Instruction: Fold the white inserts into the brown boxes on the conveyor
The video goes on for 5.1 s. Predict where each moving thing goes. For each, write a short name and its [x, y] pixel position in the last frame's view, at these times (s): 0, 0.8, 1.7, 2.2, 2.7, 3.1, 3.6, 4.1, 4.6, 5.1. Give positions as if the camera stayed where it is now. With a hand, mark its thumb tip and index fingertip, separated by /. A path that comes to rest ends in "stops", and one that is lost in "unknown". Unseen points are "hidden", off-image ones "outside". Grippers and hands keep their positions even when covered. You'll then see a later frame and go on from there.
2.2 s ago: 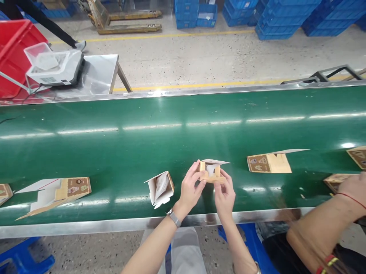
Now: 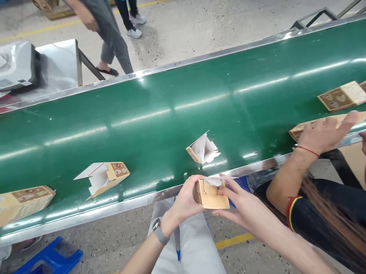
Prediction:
brown carton with white insert: [212, 193] [153, 173] [183, 163] [198, 162] [203, 151] [218, 150] [224, 155] [235, 151] [242, 145] [242, 145]
brown carton with white insert: [104, 177] [104, 177] [104, 177] [104, 177] [104, 177] [104, 177] [104, 177] [104, 177] [205, 150] [181, 153]
left hand: [215, 208]/[205, 179] [174, 175]/[169, 160] [190, 160]/[189, 154] [199, 159]/[200, 153] unknown
right hand: [214, 210]/[214, 193] [180, 177]/[181, 177] [200, 161]/[201, 154] [211, 158]/[210, 156] [211, 154]/[208, 150] [216, 153]/[213, 150] [224, 154]/[217, 150] [233, 153]/[232, 147] [235, 161]/[234, 155] [188, 166]/[190, 151]

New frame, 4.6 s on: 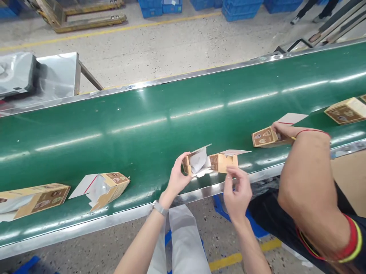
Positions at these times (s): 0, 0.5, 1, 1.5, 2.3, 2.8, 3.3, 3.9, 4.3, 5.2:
brown carton with white insert: [196, 162] [163, 167] [164, 165] [180, 162] [208, 153] [213, 150] [223, 148] [236, 146] stops
brown carton with white insert: [106, 190] [106, 190] [106, 190] [106, 190] [106, 190] [106, 190] [106, 190] [190, 162] [168, 162] [185, 157]
left hand: [196, 171]/[189, 153] [175, 177]/[160, 156] [181, 173]/[173, 167] [183, 173]/[182, 165] [202, 159]/[201, 162] [208, 153]/[204, 143] [215, 146]/[212, 138] [190, 187]/[178, 172] [167, 174]/[164, 166] [192, 168]/[193, 164]
right hand: [225, 175]/[224, 169] [178, 179]/[181, 164] unknown

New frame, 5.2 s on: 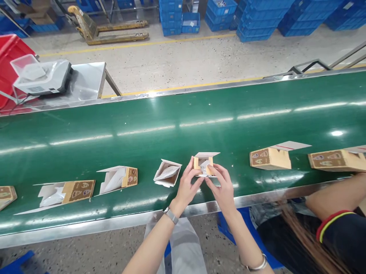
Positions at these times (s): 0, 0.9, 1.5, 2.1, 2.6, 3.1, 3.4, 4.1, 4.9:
brown carton with white insert: [204, 164] [223, 159] [237, 160] [298, 148] stops
brown carton with white insert: [168, 173] [168, 173] [168, 173] [201, 169] [211, 166] [223, 163] [229, 162] [246, 157] [261, 155]
brown carton with white insert: [119, 179] [119, 179] [119, 179] [119, 179] [119, 179] [119, 179] [119, 179] [119, 179] [214, 163]
left hand: [202, 177]/[204, 174] [222, 159]/[216, 152] unknown
right hand: [206, 178]/[207, 167] [223, 158]/[228, 156] [239, 155]/[239, 153] [202, 182]/[210, 165] [208, 179]/[207, 169] [225, 171]/[222, 167] [227, 160]/[232, 157] [243, 158]/[242, 152] [212, 176]/[217, 162]

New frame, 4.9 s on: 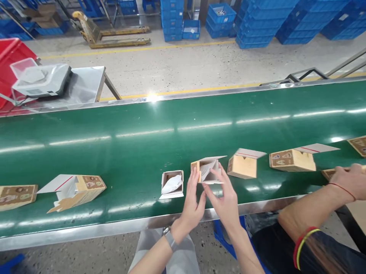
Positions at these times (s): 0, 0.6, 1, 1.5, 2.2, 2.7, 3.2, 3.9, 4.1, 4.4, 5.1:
brown carton with white insert: [207, 170] [179, 181] [190, 176] [207, 172] [226, 169] [233, 172] stops
brown carton with white insert: [172, 183] [172, 183] [172, 183] [172, 183] [172, 183] [172, 183] [179, 178] [187, 183] [188, 184] [192, 183] [210, 177]
left hand: [204, 192]/[198, 173] [188, 197]/[187, 181] [195, 185]/[198, 174] [205, 182]/[207, 172] [219, 170]/[218, 157] [202, 202]/[203, 192] [189, 198]/[175, 169] [182, 179]/[181, 164] [183, 196]/[183, 185] [193, 198]/[194, 184] [208, 179]/[197, 164]
right hand: [205, 184]/[211, 170] [189, 189]/[192, 178] [202, 189]/[209, 173] [209, 183]/[211, 173] [225, 168]/[230, 162] [216, 182]/[224, 167] [184, 201]/[200, 179] [192, 193]/[202, 172] [196, 196]/[207, 182] [199, 193]/[207, 181] [215, 177]/[225, 169]

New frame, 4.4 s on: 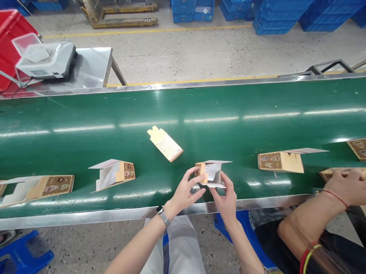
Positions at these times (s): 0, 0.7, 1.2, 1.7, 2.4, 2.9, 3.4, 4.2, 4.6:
brown carton with white insert: [210, 174] [231, 168] [245, 167] [257, 165] stops
brown carton with white insert: [166, 144] [166, 144] [166, 144] [166, 144] [210, 164] [217, 171] [235, 168] [252, 164] [259, 164]
left hand: [203, 188]/[206, 175] [220, 171]/[209, 155] [232, 168]/[226, 157] [229, 168]/[224, 161] [206, 190]/[198, 169] [210, 186]/[213, 172] [220, 171]/[216, 161] [237, 163]/[234, 154] [245, 161]/[243, 154]
right hand: [210, 184]/[218, 172] [227, 169]/[236, 162] [254, 160]/[265, 148] [260, 171]/[256, 163] [199, 182]/[223, 166] [212, 185]/[218, 172] [232, 174]/[231, 168] [246, 163]/[245, 159] [315, 155]/[307, 141]

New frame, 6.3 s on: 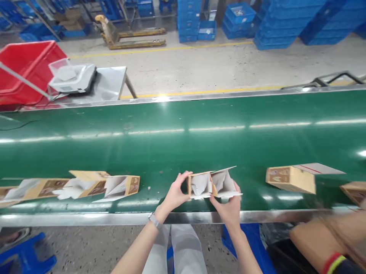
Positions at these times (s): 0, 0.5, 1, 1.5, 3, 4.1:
brown carton with white insert: [224, 183] [154, 194] [137, 201] [165, 193] [220, 186] [244, 186]
brown carton with white insert: [200, 185] [168, 186] [164, 186] [164, 186] [164, 186] [199, 181]
left hand: [197, 196]/[192, 173] [155, 202]/[141, 180] [137, 248]/[139, 238] [147, 213]/[150, 214] [216, 184]/[209, 174] [202, 205]/[190, 184]
right hand: [213, 193]/[232, 179] [167, 197]/[186, 177] [155, 203]/[172, 182] [171, 195]/[195, 181] [218, 181]/[224, 177] [201, 197]/[208, 177]

